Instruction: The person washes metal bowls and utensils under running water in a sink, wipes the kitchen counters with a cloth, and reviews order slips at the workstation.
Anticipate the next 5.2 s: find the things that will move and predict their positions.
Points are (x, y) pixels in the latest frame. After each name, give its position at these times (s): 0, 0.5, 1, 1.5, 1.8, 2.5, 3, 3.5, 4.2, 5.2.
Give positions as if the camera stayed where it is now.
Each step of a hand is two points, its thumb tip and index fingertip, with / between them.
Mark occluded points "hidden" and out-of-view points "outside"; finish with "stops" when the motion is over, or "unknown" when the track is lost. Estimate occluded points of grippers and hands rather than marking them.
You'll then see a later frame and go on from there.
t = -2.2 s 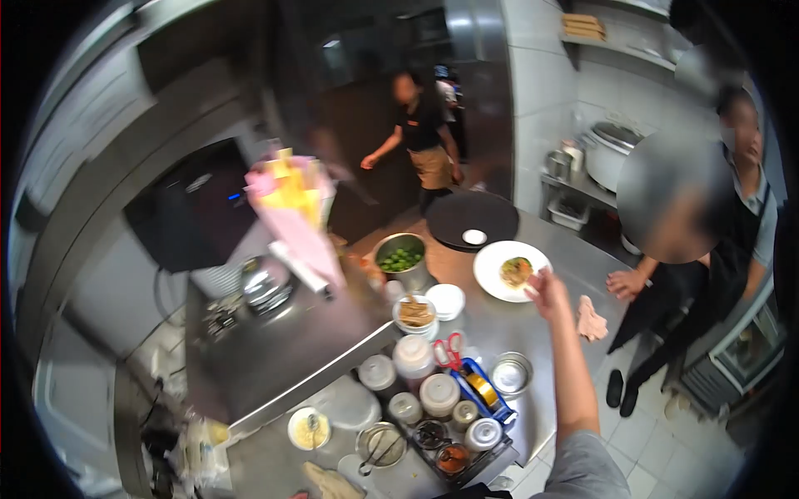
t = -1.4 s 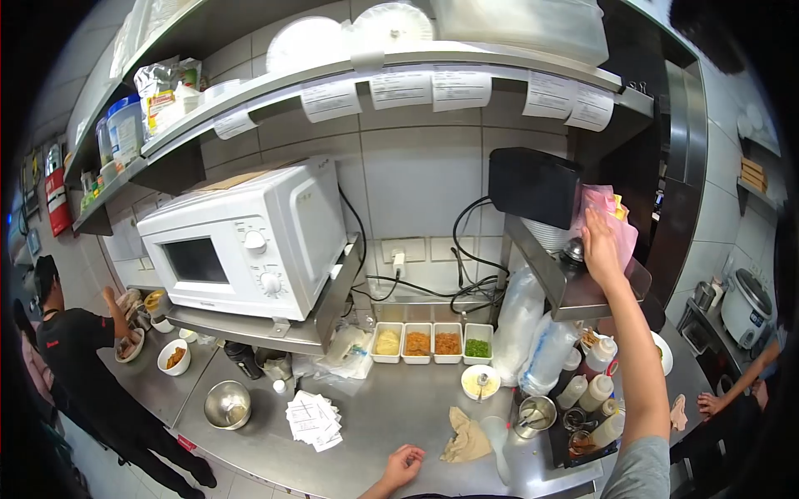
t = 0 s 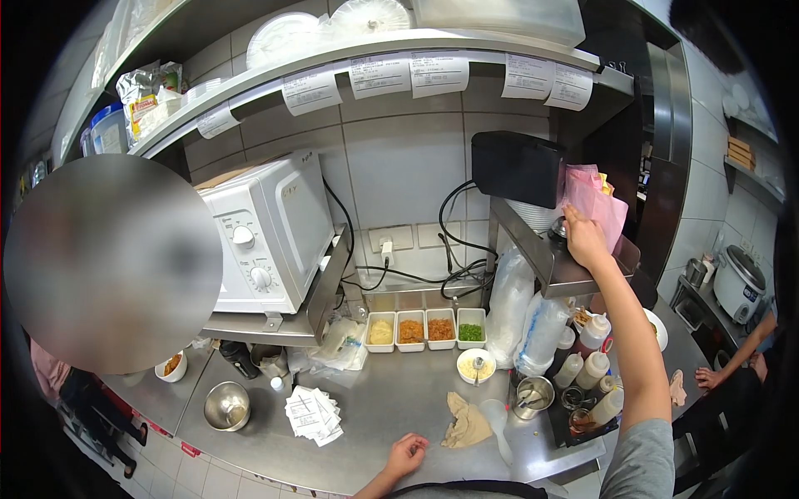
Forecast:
beige wiping cloth: (466, 423) (466, 423) (466, 423) (466, 423) (466, 423) (466, 423) (458, 406) (509, 440) (633, 439) (618, 442)
translucent plastic rice paddle: (498, 427) (498, 427) (498, 427) (498, 427) (498, 427) (498, 427) (497, 423) (567, 492) outside (601, 475)
left hand: (422, 447)/(425, 443) (409, 475)/(416, 469) outside outside outside outside (487, 421)/(483, 408) (535, 456)/(543, 438) (648, 449)/(651, 437) (222, 421)/(231, 422)
right hand: (568, 224)/(568, 209) (571, 216)/(568, 197) (469, 466)/(470, 451) outside outside outside (507, 453)/(515, 436) outside outside (588, 486)/(584, 489)

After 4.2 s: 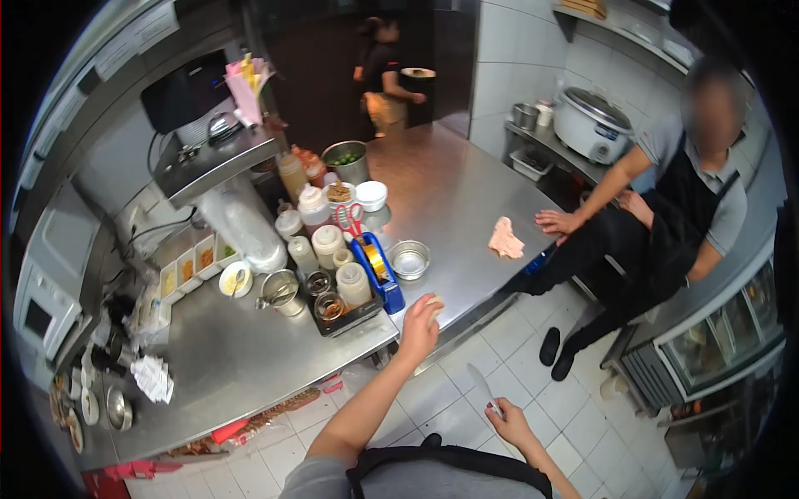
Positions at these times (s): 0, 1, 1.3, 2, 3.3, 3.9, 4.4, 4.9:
translucent plastic rice paddle: (483, 388) (380, 367) (454, 284) (472, 218) (424, 272) stops
steel mixing bowl: (119, 408) (119, 408) (118, 407) (234, 385) (217, 404) (214, 428) (299, 445) (561, 495)
small shallow metal tin: (408, 259) (408, 259) (408, 259) (436, 239) (220, 403) (216, 428) (304, 443) (562, 494)
steel utensil cup: (281, 293) (281, 293) (281, 293) (281, 293) (281, 293) (286, 302) (404, 467) outside
small metal tongs: (272, 299) (272, 299) (272, 299) (272, 299) (272, 299) (281, 310) (404, 477) outside
left hand: (443, 325)/(441, 311) (115, 421)/(125, 419) (118, 412)/(124, 415) (217, 408)/(218, 394) (211, 433)/(208, 416) (204, 449)/(204, 427) (269, 455)/(274, 436) outside/(542, 480)
right hand: (489, 411)/(493, 408) (363, 382)/(366, 385) (432, 301)/(433, 297) (452, 246)/(452, 246) (278, 315)/(284, 316) (288, 314)/(285, 314) (409, 487)/(408, 470) outside

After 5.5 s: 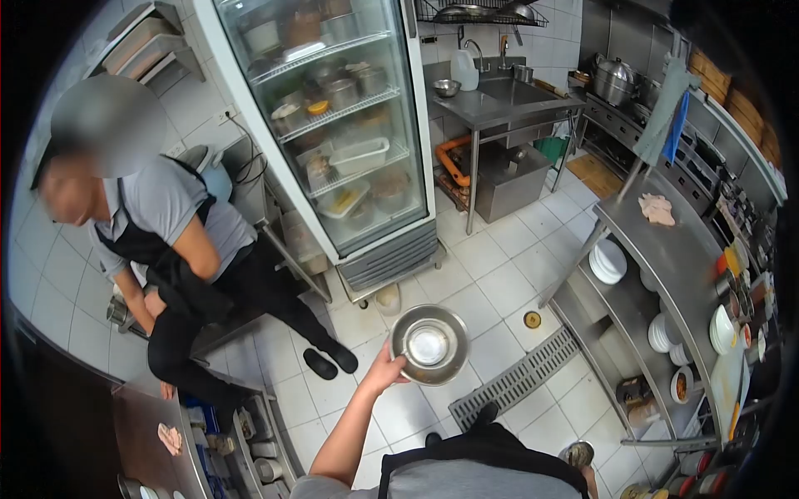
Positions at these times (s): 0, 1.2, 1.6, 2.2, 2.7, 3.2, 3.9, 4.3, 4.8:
steel mixing bowl: (428, 344) (501, 93) (470, 97) stops
small shallow metal tin: (428, 343) (501, 95) (471, 97) stops
steel utensil cup: (576, 455) (581, 173) (548, 110) (511, 80) (510, 73) (503, 78) (513, 90) (502, 81) (517, 85)
small metal tongs: hidden (583, 181) (550, 114) (514, 82) (513, 76) (504, 81) (505, 72) (497, 61) (503, 70)
left hand: (405, 360)/(397, 331) (494, 99)/(489, 100) (471, 100)/(471, 103) (519, 86)/(505, 79) (519, 75)/(505, 70) (511, 80)/(497, 74) (511, 81)/(514, 91) (510, 82)/(495, 77) (512, 77)/(519, 85)
right hand: (575, 466)/(570, 463) (586, 180)/(584, 181) (554, 111)/(550, 113) (518, 75)/(518, 84) (511, 78)/(510, 75) (504, 76)/(503, 77) (506, 73)/(509, 74) (495, 59)/(500, 63) (508, 68)/(509, 69)

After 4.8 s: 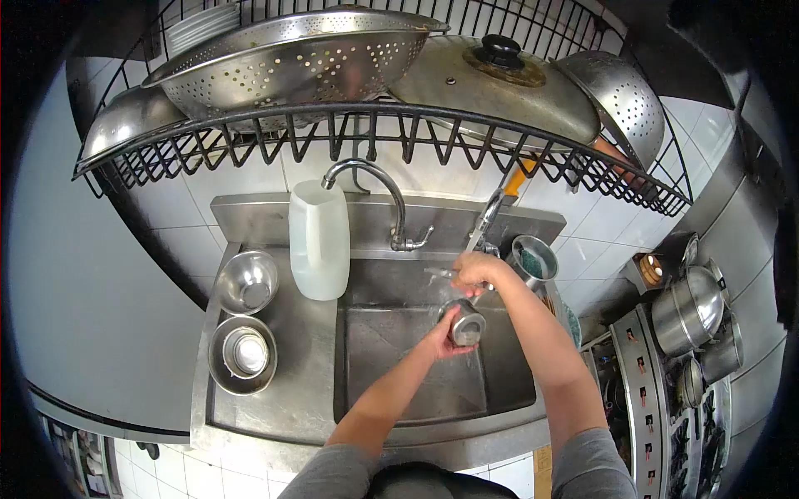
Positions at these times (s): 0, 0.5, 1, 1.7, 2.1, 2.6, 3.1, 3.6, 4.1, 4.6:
steel mixing bowl: (242, 354) (242, 354) (242, 354) (242, 354) (242, 354) (242, 354) (242, 354) (244, 354) (266, 303) (448, 310)
small shallow metal tin: (246, 352) (246, 352) (246, 352) (246, 352) (246, 352) (246, 352) (244, 354) (296, 309) (433, 281) (516, 345)
steel utensil cup: (463, 323) (437, 298) (444, 299) (440, 297) (438, 302) (438, 310) (303, 409) (283, 415) stops
small metal tongs: (446, 274) (448, 302) (454, 310) (453, 308) (450, 311) (450, 318) (317, 418) (293, 426) stops
left hand: (459, 305)/(470, 323) (449, 322)/(419, 282) (455, 322)/(427, 283) (454, 318)/(424, 281) (451, 323)/(422, 287) (445, 333)/(416, 297) (318, 434)/(279, 392) (228, 387)/(210, 372) (230, 327)/(215, 288) (425, 321)/(419, 293)
right hand: (453, 285)/(461, 284) (450, 277)/(460, 275) (440, 267)/(444, 275) (443, 267)/(446, 273) (445, 269)/(447, 273) (425, 278)/(425, 280) (251, 332)/(250, 325) (312, 296)/(308, 295) (453, 276)/(450, 263) (537, 345)/(537, 333)

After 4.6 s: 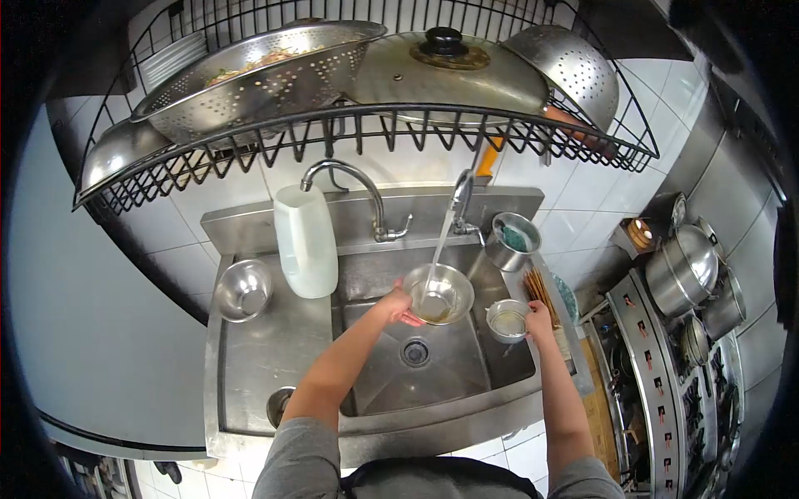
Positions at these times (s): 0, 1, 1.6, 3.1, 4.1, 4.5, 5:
steel mixing bowl: (437, 293) (230, 276) (242, 286) stops
small shallow metal tin: (508, 319) (405, 271) (426, 259) (426, 269) (428, 257) (440, 246) (429, 287)
left hand: (415, 305)/(406, 279) (218, 316)/(192, 293) (428, 269)/(437, 278) (406, 260)/(420, 266) (428, 264)/(446, 268) (431, 254)/(433, 275) (420, 281)/(411, 288)
right hand: (528, 316)/(527, 305) (425, 264)/(421, 252) (445, 253)/(448, 250) (433, 263)/(435, 235) (437, 249)/(444, 245) (445, 247)/(456, 241) (440, 270)/(443, 251)

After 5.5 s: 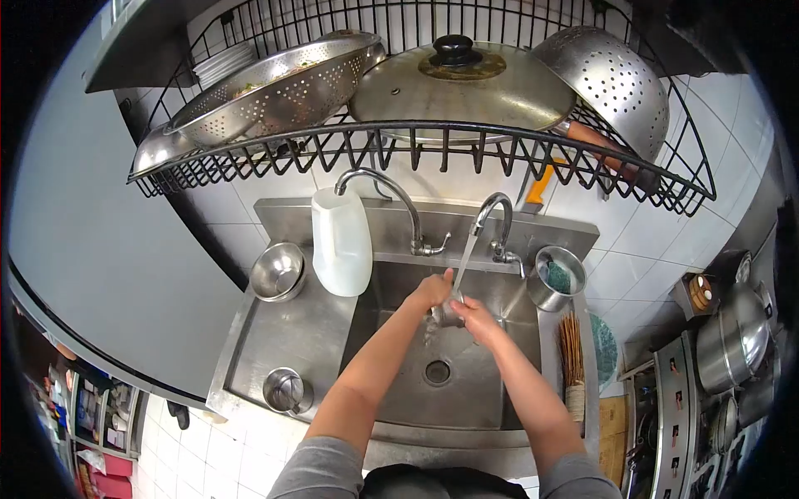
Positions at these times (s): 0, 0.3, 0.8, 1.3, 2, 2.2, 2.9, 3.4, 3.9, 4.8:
small shallow metal tin: (448, 308) (461, 306) (443, 300) (442, 297) (427, 319) (416, 356) (193, 433) outside outside outside
steel utensil cup: (286, 390) (286, 390) (286, 390) (286, 390) (286, 390) (286, 390) (278, 392) (287, 358) (160, 449) hidden
left hand: (453, 280)/(445, 284) (468, 291)/(462, 287) (457, 279)/(451, 291) (430, 302)/(437, 295) (413, 322)/(426, 310) (407, 361)/(416, 349) (181, 440)/(190, 432) outside outside outside
right hand: (451, 304)/(446, 302) (475, 298)/(468, 295) (444, 299)/(446, 293) (489, 289)/(478, 276) (520, 274)/(527, 271) (515, 255)/(523, 249) (271, 429)/(252, 381) (282, 391)/(269, 358) (151, 458)/(139, 446) (132, 443)/(132, 432)

